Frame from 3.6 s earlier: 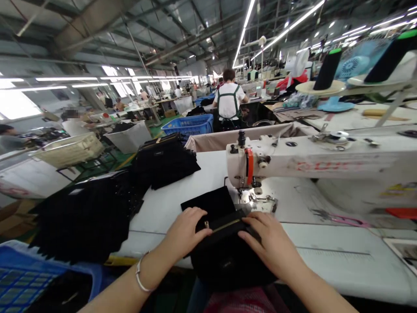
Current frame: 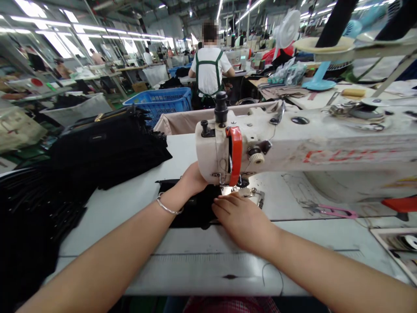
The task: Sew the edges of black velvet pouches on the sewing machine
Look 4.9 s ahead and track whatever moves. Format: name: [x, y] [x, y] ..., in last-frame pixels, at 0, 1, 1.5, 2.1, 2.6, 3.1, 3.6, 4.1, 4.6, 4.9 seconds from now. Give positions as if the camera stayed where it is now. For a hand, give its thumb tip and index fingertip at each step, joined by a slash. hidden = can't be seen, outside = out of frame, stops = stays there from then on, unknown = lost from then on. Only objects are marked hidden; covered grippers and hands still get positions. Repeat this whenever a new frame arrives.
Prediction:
black velvet pouch with gold zipper: [194, 207] [191, 210] [191, 209] [191, 208] [192, 205] [191, 206] [192, 207] [189, 203] [189, 200] [190, 197]

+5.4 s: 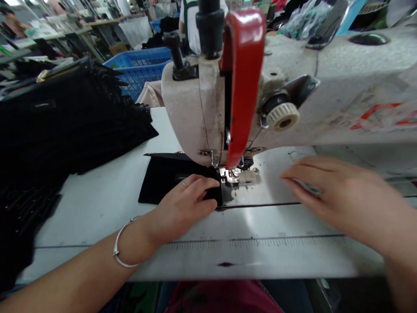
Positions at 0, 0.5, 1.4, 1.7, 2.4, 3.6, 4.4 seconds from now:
pink thread snips: [311, 187] [311, 186] hidden hidden hidden [298, 181] [298, 181]
left hand: [208, 201]/[219, 199] [211, 192]/[216, 188] [213, 191]/[217, 188] [213, 191]/[219, 188] [215, 192]/[219, 192] [211, 201]/[221, 192] [217, 193]/[221, 188]
right hand: [288, 189]/[282, 183] [309, 192]/[304, 188] [232, 192]/[228, 188] [232, 191]/[228, 188] [234, 191]/[229, 190] [229, 221]/[217, 210] [231, 214]/[220, 200]

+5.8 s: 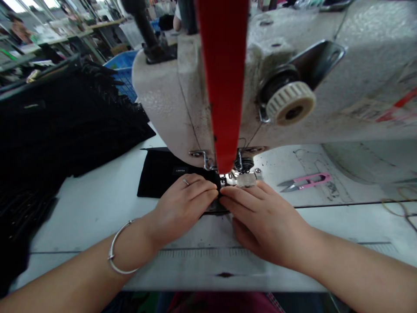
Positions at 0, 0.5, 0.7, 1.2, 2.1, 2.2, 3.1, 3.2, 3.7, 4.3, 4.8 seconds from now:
black velvet pouch with gold zipper: [176, 174] [175, 173] [175, 171] [175, 161] [163, 177] [164, 177] [182, 224] [182, 223] [187, 217] [200, 225] [196, 227]
left hand: [213, 199]/[219, 194] [212, 204]/[220, 196] [210, 199]/[219, 194] [212, 181]/[217, 182] [206, 181]/[216, 179] [202, 182]/[216, 175] [200, 199]/[214, 192] [202, 200]/[214, 194] [174, 200]/[158, 202] [132, 236]/[153, 232] [209, 273]/[229, 252]
right hand: [236, 219]/[220, 202] [239, 220]/[219, 203] [237, 218]/[220, 202] [230, 211]/[221, 190] [229, 211]/[221, 191] [229, 210]/[220, 192] [225, 217]/[216, 199] [225, 216]/[217, 200] [232, 210]/[213, 193] [228, 214]/[223, 215] [242, 295]/[235, 293]

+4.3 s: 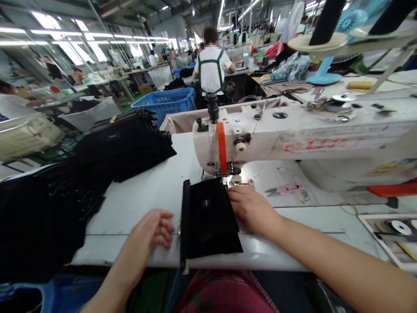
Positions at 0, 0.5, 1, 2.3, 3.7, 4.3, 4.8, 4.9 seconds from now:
black velvet pouch with gold zipper: [208, 219] [206, 217] [208, 217] [204, 215] [200, 178] [195, 165] stops
left hand: [168, 215]/[176, 219] [215, 250]/[229, 237] [224, 258]/[234, 252] [217, 263]/[227, 257] [217, 205]/[224, 206] [217, 184]/[221, 187] stops
right hand: [229, 212]/[226, 213] [238, 259]/[233, 263] [247, 267]/[238, 264] [239, 264]/[228, 259] [227, 212]/[221, 209] [228, 205]/[220, 199] stops

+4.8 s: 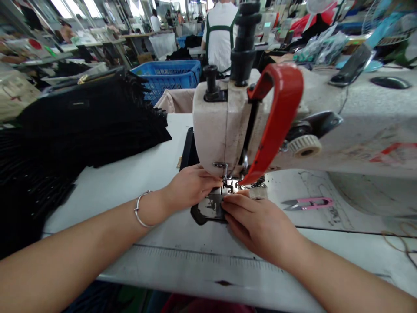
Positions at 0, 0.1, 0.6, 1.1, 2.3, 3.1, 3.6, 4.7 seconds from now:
black velvet pouch with gold zipper: [190, 155] [190, 154] [194, 226] [195, 212] [184, 181] [186, 178] [183, 171] [183, 168]
left hand: [215, 184]/[223, 185] [215, 184]/[223, 184] [211, 205]/[223, 196] [217, 216]/[227, 202] [220, 209]/[228, 197] [222, 206]/[227, 201] [223, 195]/[226, 194] [222, 187]/[225, 187]
right hand: [229, 215]/[220, 208] [230, 215]/[220, 209] [242, 217]/[223, 210] [243, 215]/[226, 210] [243, 211]/[230, 203] [236, 208]/[229, 204] [236, 200]/[228, 196] [235, 194]/[228, 191]

